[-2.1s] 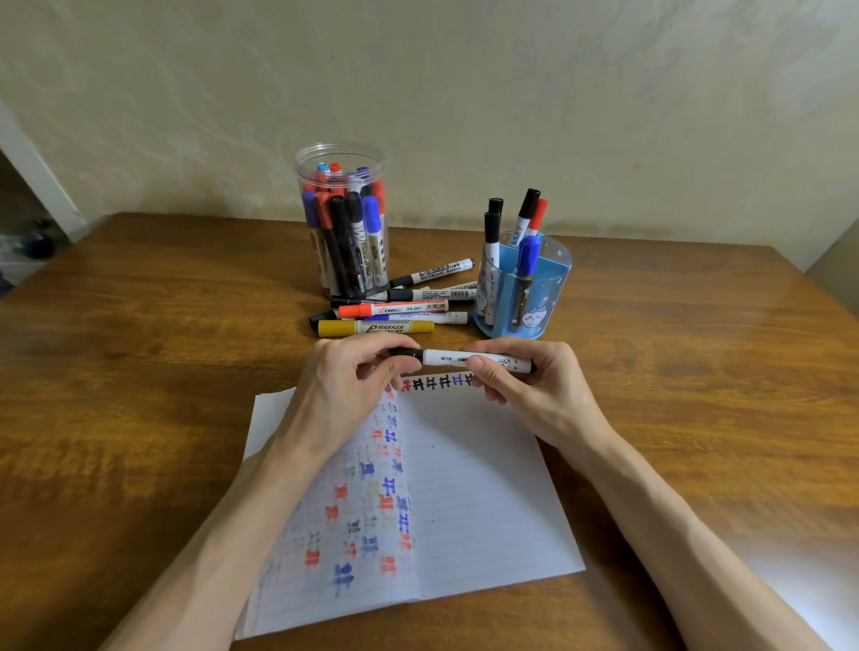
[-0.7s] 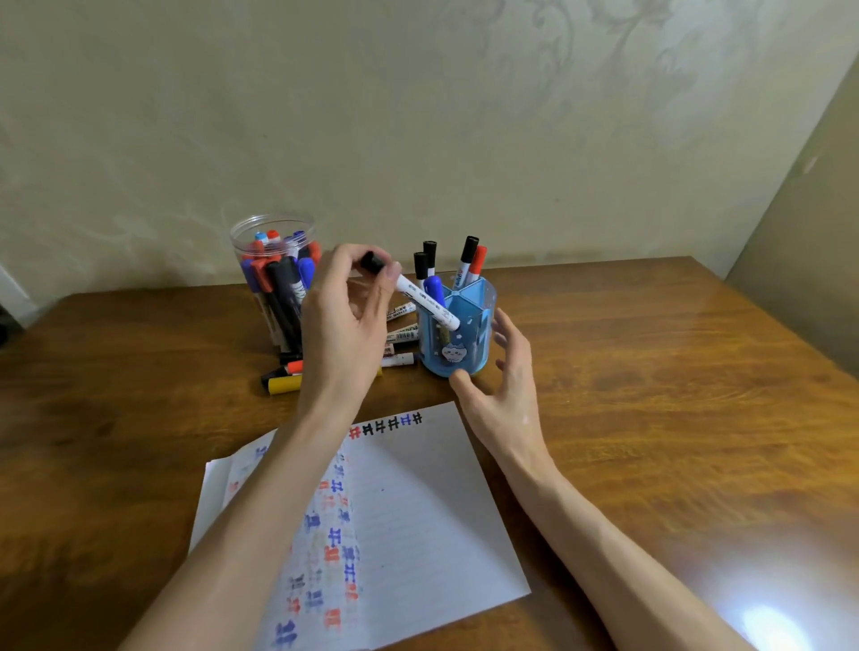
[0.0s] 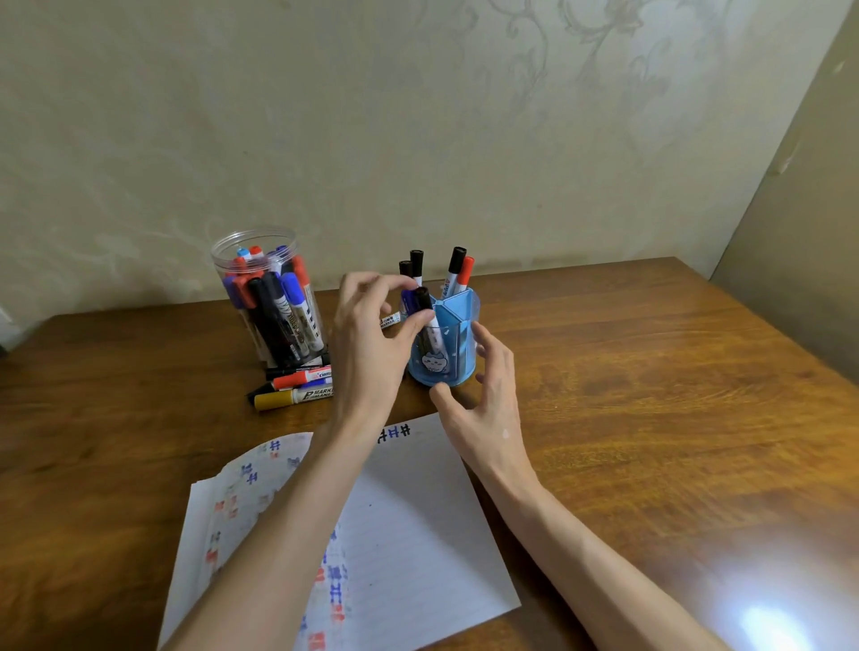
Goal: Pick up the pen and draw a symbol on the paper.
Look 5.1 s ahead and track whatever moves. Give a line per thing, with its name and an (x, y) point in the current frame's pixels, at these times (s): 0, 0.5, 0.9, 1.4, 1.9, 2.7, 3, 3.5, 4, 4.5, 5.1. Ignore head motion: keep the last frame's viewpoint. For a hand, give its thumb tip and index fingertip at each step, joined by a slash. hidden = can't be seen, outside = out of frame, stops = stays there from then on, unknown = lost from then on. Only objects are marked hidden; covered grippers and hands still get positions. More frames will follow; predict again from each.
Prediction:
yellow paint marker: (301, 395) (301, 395) (301, 395) (339, 408) (369, 404) (435, 378) (437, 388) (431, 393) stops
red and white marker: (309, 376) (327, 371) (326, 375) hidden hidden (373, 421) stops
left hand: (427, 312)/(409, 284) (307, 387)/(292, 359) (306, 406)/(293, 385) (359, 416)/(356, 394) (376, 421)/(381, 402) (344, 410)/(355, 407) (356, 422)/(358, 411) stops
right hand: (440, 386)/(471, 323) (436, 393)/(442, 365) (428, 400)/(428, 371) (383, 402)/(383, 405) (405, 377)/(409, 410) (462, 356)/(452, 369) (432, 380)/(442, 385) (433, 390)/(436, 401) (438, 390)/(439, 392) (435, 397)/(437, 395) (433, 400)/(433, 401)

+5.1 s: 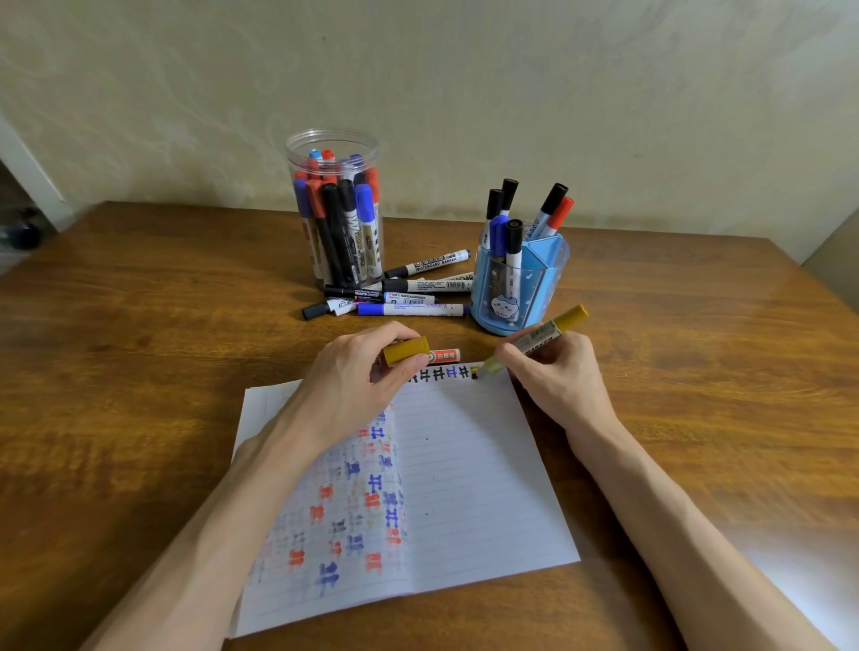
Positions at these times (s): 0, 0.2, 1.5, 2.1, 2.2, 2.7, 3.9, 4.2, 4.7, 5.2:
yellow paint marker: (534, 338) (543, 334) (483, 337) (461, 358) (461, 358) (465, 322) (535, 236) (556, 255) stops
left hand: (429, 358)/(424, 344) (428, 358)/(425, 344) (428, 364)/(425, 335) (426, 354)/(430, 340) (429, 352)/(433, 341) (428, 319)/(428, 304) (519, 216)/(515, 171) (528, 235)/(523, 205) (418, 345)/(404, 317) (447, 361)/(437, 339)
right hand: (502, 346)/(501, 347) (511, 339)/(508, 346) (495, 324)/(479, 334) (468, 366)/(463, 349) (464, 367)/(461, 352) (489, 326)/(485, 315) (546, 306)/(564, 263) (543, 310)/(564, 265) (505, 339)/(516, 307) (460, 345)/(461, 345)

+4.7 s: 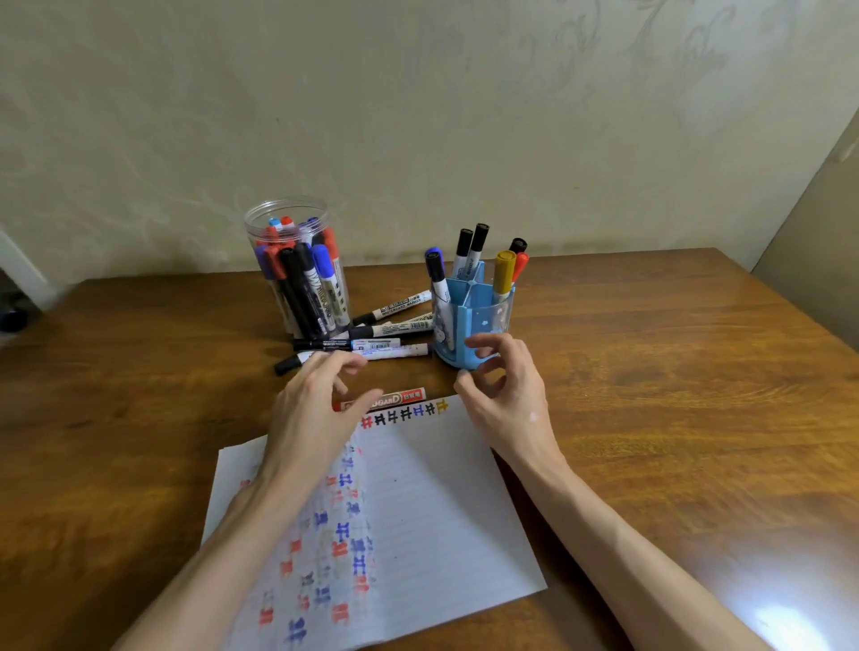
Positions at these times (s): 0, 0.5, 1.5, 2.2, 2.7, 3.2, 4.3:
red and white marker: (384, 400) (393, 396) (448, 372) (502, 353) stops
left hand: (380, 390)/(365, 364) (402, 404)/(394, 382) (385, 388)/(387, 417) (392, 413)/(395, 395) stops
right hand: (462, 374)/(468, 343) (414, 386)/(418, 386) (455, 353)/(450, 373) (468, 365)/(468, 372) (465, 372)/(465, 380) (467, 372)/(472, 385) (469, 374)/(470, 385)

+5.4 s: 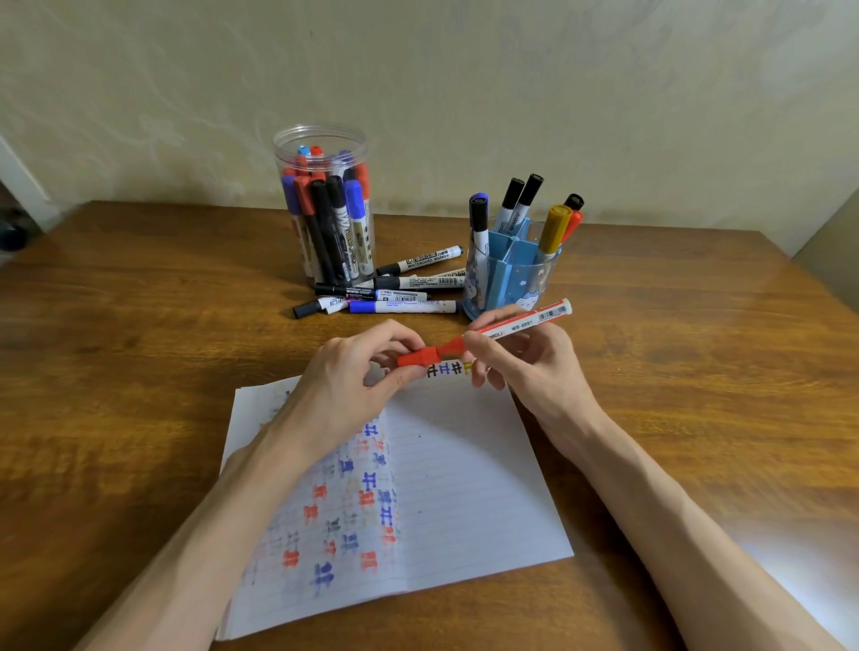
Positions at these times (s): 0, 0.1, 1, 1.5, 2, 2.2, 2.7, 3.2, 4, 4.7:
red and white marker: (486, 334) (480, 340) (456, 352) (442, 271) (500, 228) (503, 258) stops
white marker with blue cap: (403, 307) (403, 307) (403, 307) (403, 307) (403, 307) (403, 307) (403, 307) (404, 314) (476, 329) (471, 341)
black-capped marker with green band: (372, 293) (372, 293) (372, 293) (372, 293) (372, 293) (372, 293) (372, 293) (379, 300) (388, 323) (395, 343)
left hand: (424, 376)/(425, 349) (425, 373)/(426, 347) (411, 349)/(420, 328) (416, 254)/(414, 245) (506, 186)/(490, 163) (520, 228)/(496, 208) (401, 304)/(391, 277) (371, 320)/(351, 304) (437, 362)/(438, 347) (424, 365)/(423, 384)
right hand: (470, 336)/(472, 334) (461, 349)/(461, 338) (463, 352)/(461, 354) (536, 301)/(560, 253) (522, 310)/(559, 253) (523, 309)/(560, 252) (525, 314)/(545, 296) (509, 322)/(523, 304) (459, 334)/(452, 335) (460, 344)/(451, 347)

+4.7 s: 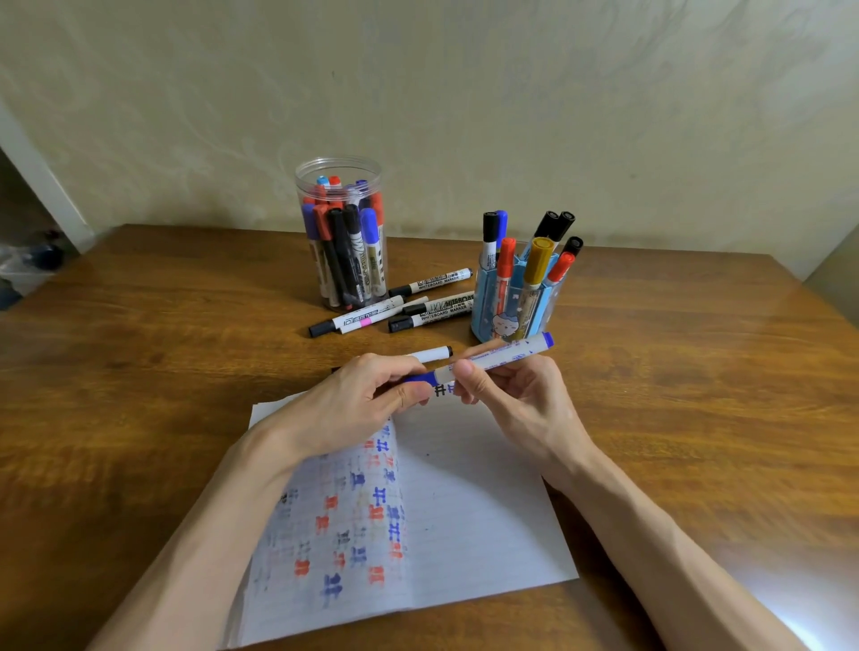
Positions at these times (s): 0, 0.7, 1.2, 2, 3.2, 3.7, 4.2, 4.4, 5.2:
white marker with blue cap: (479, 361) (519, 349) (468, 347) (459, 358) (456, 360) (456, 357) (475, 345) (476, 344) (427, 364)
left hand: (432, 386)/(431, 403) (394, 400)/(404, 395) (379, 411)/(392, 390) (379, 409)/(394, 387) (379, 409)/(394, 385) (378, 409)/(393, 386) (388, 389)/(402, 368) (386, 388)/(402, 367) (375, 361)/(381, 346)
right hand: (467, 365)/(458, 368) (476, 358)/(477, 360) (418, 366)/(419, 373) (411, 375)/(418, 390) (410, 379)/(416, 394) (416, 381)/(421, 395) (432, 355)/(434, 354) (432, 352)/(434, 350) (433, 367)/(428, 356)

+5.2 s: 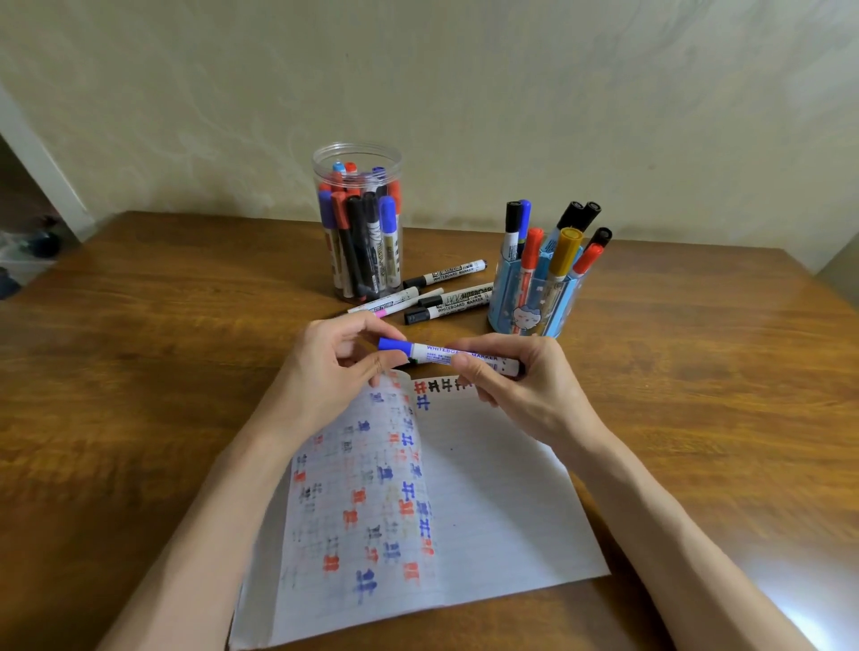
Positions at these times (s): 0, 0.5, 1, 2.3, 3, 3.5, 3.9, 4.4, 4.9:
white marker with blue cap: (448, 357) (453, 360) (462, 329) (521, 266) stops
black-capped marker with green band: (420, 356) (420, 356) (420, 356) (420, 356) (405, 354) (474, 341) (478, 348) stops
left hand: (398, 353)/(405, 338) (398, 350)/(417, 336) (422, 323)/(429, 312) (517, 251)/(520, 219) (401, 356)/(392, 347) (439, 371)/(437, 339) (430, 363)/(436, 355) (434, 360)/(442, 379) (440, 375)/(449, 379)
right hand: (459, 360)/(452, 349) (459, 361)/(455, 352) (477, 333)/(471, 323) (542, 318)/(590, 265) (521, 331)/(521, 330) (472, 331)/(462, 352) (457, 346)/(451, 356) (457, 346)/(454, 356) (449, 348)/(448, 365)

